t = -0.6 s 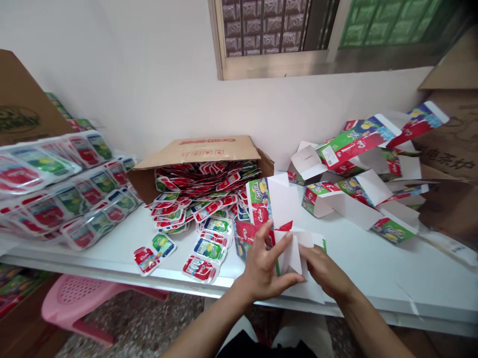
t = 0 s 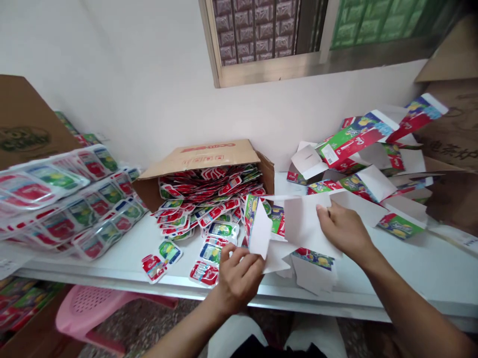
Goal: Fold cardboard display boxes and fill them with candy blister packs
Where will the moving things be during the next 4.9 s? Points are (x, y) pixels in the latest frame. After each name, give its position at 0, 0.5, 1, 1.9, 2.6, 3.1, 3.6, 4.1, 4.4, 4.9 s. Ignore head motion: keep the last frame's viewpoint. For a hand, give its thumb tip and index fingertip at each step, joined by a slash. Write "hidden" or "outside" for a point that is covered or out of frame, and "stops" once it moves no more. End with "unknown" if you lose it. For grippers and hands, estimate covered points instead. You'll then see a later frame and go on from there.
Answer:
red and green cardboard display box: (288, 229) (279, 238) (279, 248) (274, 229) (279, 237) (282, 230) (280, 230) (283, 234) stops
left hand: (262, 265)/(268, 259) (262, 266)/(266, 260) (286, 285)/(285, 267) (259, 252)/(271, 244) (268, 247)/(271, 232) (279, 255)/(285, 240) (278, 254)/(285, 241) (274, 254)/(273, 240) (266, 223)/(256, 214) (266, 230)/(261, 217)
right hand: (318, 207)/(323, 220) (305, 229)/(301, 222) (291, 227)/(294, 232) (297, 242)/(292, 239) (293, 239)/(305, 260) (310, 218)/(310, 217) (285, 222)/(288, 223) (288, 226)/(294, 226) (287, 228)/(294, 227) (293, 224)/(294, 230)

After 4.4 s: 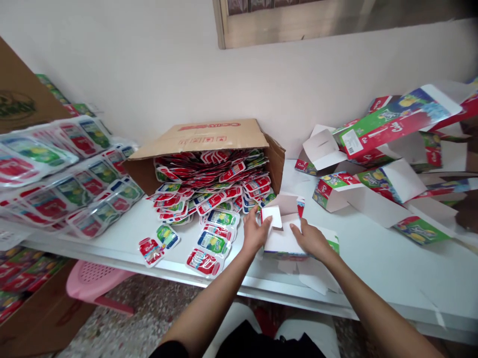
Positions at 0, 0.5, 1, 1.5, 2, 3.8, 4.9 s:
red and green cardboard display box: (284, 229) (285, 231) (281, 238) (280, 240) (283, 245) (279, 243) hidden
left hand: (268, 217)/(258, 206) (268, 224)/(263, 209) (270, 234)/(257, 214) (278, 250)/(257, 219) (282, 254)/(260, 224) (259, 255)/(259, 245) (272, 252)/(273, 245)
right hand: (292, 224)/(298, 221) (299, 220)/(299, 225) (281, 225)/(279, 217) (280, 225)/(284, 216) (276, 222)/(279, 217) (283, 256)/(277, 247) unknown

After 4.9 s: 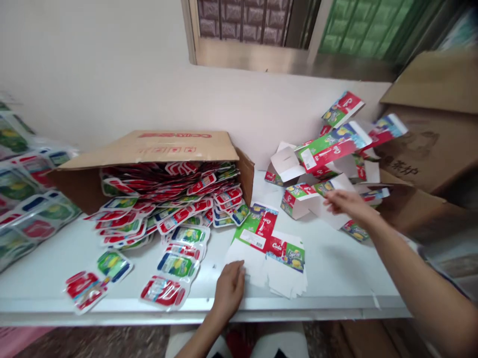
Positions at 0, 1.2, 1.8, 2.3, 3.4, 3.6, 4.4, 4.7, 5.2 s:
red and green cardboard display box: (270, 249) (246, 230) (234, 295) (235, 292) (269, 230) (262, 256) (258, 253) (264, 253) (254, 255)
left hand: (245, 269)/(246, 260) (241, 245)/(243, 236) (240, 261)/(243, 255) (239, 266)/(247, 265) (239, 275)/(256, 262) (242, 281)/(254, 266) (252, 260)/(250, 232) (251, 254)/(260, 239) (265, 292)/(263, 260)

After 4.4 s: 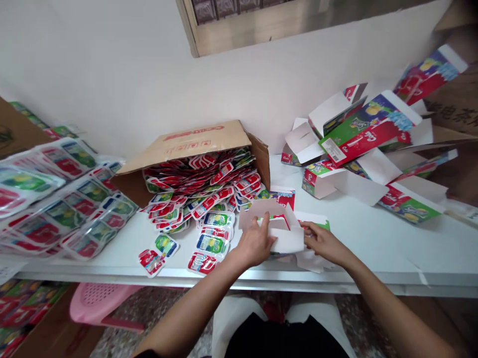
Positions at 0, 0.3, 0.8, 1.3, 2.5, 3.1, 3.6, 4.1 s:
red and green cardboard display box: (273, 227) (279, 227) (270, 229) (275, 232) (278, 235) (273, 243) (272, 245) (271, 252)
left hand: (273, 237)/(269, 212) (271, 232)/(279, 217) (288, 264)/(284, 237) (285, 261)/(288, 246) (269, 232)/(259, 213) (278, 256)/(255, 223) (280, 262)/(256, 224) (279, 267)/(255, 229)
right hand: (303, 236)/(298, 228) (305, 233)/(303, 233) (300, 238)/(297, 231) (286, 223)/(293, 217) (306, 207)/(298, 207) (277, 231)/(277, 219) (277, 230)/(278, 221) (277, 227)/(277, 227)

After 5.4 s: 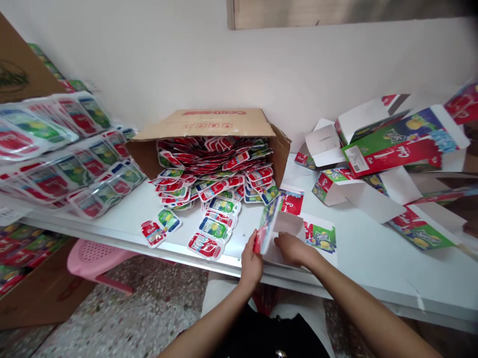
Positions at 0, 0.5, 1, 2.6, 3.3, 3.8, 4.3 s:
red and green cardboard display box: (280, 237) (296, 252) (458, 32) (401, 88) stops
red and green cardboard display box: (308, 233) (308, 233) (308, 233) (299, 210) (274, 233) (278, 253) (292, 236)
left hand: (262, 240)/(258, 230) (270, 239)/(266, 218) (270, 237)/(269, 226) (282, 230)/(289, 226) (274, 240)/(269, 237) (258, 254)/(244, 225) (259, 240)/(250, 214)
right hand: (282, 247)/(277, 248) (311, 220)/(316, 230) outside/(464, 98) (292, 236)/(302, 207) (283, 260)/(274, 237) unknown

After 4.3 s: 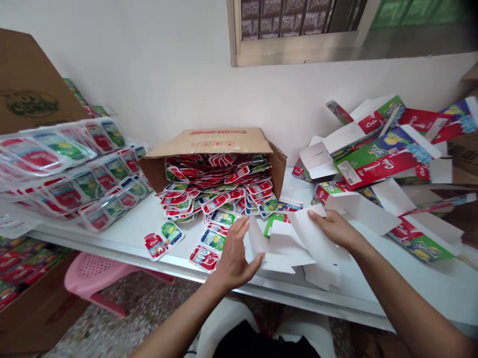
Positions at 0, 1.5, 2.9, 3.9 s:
red and green cardboard display box: (290, 244) (290, 239) (297, 234) (295, 235)
left hand: (259, 249)/(251, 223) (282, 244)/(284, 222) (296, 257)/(304, 243) (296, 259)/(304, 246)

